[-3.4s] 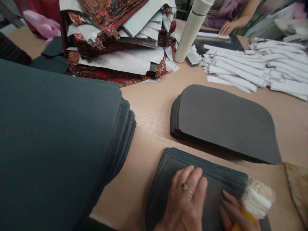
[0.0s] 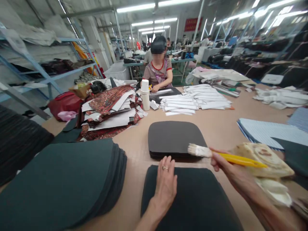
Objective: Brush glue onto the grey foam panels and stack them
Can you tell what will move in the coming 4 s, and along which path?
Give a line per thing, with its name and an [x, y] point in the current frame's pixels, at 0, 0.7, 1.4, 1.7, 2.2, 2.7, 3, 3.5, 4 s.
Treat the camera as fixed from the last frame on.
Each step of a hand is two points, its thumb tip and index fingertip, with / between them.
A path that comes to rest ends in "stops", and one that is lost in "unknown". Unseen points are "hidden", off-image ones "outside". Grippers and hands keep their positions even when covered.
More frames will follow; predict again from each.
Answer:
yellow-handled glue brush: [224, 157] [153, 134] [160, 114] [161, 112] [177, 112] [208, 117] [204, 118] [217, 139] [212, 157]
left hand: [172, 176]/[174, 162] [177, 156]/[175, 146] [178, 157]/[175, 145] [180, 159]/[175, 145] [176, 158]/[175, 145] [168, 153]/[174, 143] [168, 152]/[173, 143] [170, 152]/[174, 143] [149, 140]/[153, 132]
right hand: [205, 148]/[200, 146] [148, 135]/[151, 137] [156, 114]/[160, 117] [158, 113]/[158, 113] [174, 113]/[173, 114] [204, 116]/[203, 117] [200, 116]/[199, 118] [211, 136]/[210, 137] [204, 153]/[203, 154]

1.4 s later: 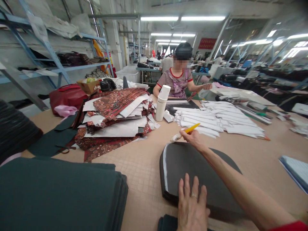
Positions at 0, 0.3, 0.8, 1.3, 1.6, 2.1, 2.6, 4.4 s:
yellow-handled glue brush: [185, 132] [188, 130] [209, 134] [262, 152] [254, 153] [294, 202] outside hidden
grey foam panel: [202, 176] [202, 176] [202, 176] [202, 176] [202, 176] [202, 176] [202, 176] [206, 169]
left hand: [214, 213]/[207, 187] [212, 213]/[205, 186] [203, 207]/[204, 185] [193, 196]/[204, 183] [194, 194]/[204, 182] [198, 196]/[207, 183] [170, 173]/[175, 159] [193, 195]/[202, 175]
right hand: [181, 131]/[184, 137] [185, 132]/[182, 131] [207, 136]/[202, 135] [256, 149]/[248, 149] [249, 149]/[242, 149] [283, 194]/[273, 191] outside unknown

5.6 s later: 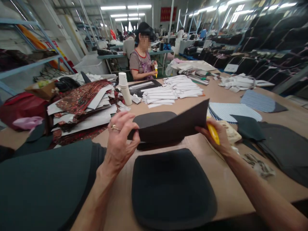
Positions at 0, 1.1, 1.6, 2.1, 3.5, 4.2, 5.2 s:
yellow-handled glue brush: [212, 130] [219, 182] [215, 180] [214, 180] [213, 178] [209, 177] [213, 196]
grey foam panel: [169, 127] [170, 181] [167, 179] [168, 179] [169, 179] [167, 179] [167, 188]
left hand: [136, 132]/[137, 125] [143, 185]/[126, 167] unknown
right hand: [196, 127]/[200, 123] [206, 185]/[208, 170] [204, 185]/[204, 170] [204, 187]/[202, 171] [205, 185]/[202, 171] [205, 185]/[200, 172] [207, 199]/[200, 187]

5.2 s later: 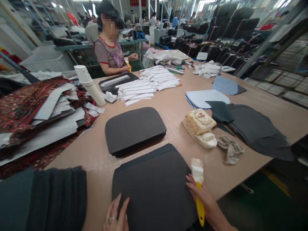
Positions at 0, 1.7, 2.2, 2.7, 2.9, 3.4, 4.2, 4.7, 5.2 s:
yellow-handled glue brush: [199, 191] hidden hidden [191, 170] [189, 171] [168, 172] [178, 161] stops
grey foam panel: [154, 196] [130, 190] [127, 190] [150, 192] [153, 194] [150, 193] stops

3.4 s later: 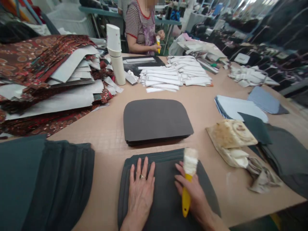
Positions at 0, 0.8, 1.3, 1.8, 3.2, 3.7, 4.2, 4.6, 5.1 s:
yellow-handled glue brush: [188, 180] [199, 171] [199, 170] [199, 170] [190, 176] [92, 227] [157, 195] [204, 177] [225, 179]
dark green fabric panel: [18, 183] [18, 183] [18, 183] [18, 183] hidden hidden outside [175, 204] [190, 205]
left hand: [148, 177]/[153, 163] [168, 175]/[172, 161] [159, 177]/[161, 164] [125, 194]/[122, 177] outside unknown
right hand: [178, 183]/[174, 179] [191, 173]/[188, 166] [189, 174]/[188, 166] [193, 175]/[190, 166] [181, 188]/[177, 179] outside/[78, 193] [133, 223]/[137, 166] [195, 183]/[192, 163] [212, 188]/[208, 163]

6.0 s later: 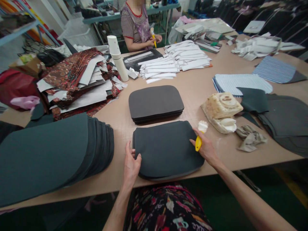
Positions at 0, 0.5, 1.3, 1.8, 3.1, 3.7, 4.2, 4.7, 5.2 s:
yellow-handled glue brush: [200, 135] [201, 139] [218, 119] [140, 92] [134, 78] [158, 75] [183, 73] [180, 81] [191, 110]
dark green fabric panel: [167, 150] [166, 150] [170, 134] stops
left hand: [139, 153]/[130, 142] [137, 155]/[128, 143] [139, 140]/[139, 129] [158, 116]/[156, 108] [158, 117]/[156, 108] [156, 120]/[156, 107] [151, 118]/[156, 107] [149, 116]/[156, 105] [153, 115]/[156, 106]
right hand: [191, 140]/[193, 129] [190, 140]/[194, 131] [208, 115]/[202, 111] [133, 94]/[135, 95] [129, 79]/[130, 81] [156, 78]/[154, 79] [177, 74]/[176, 76] [177, 80]/[176, 82] [186, 107]/[186, 106]

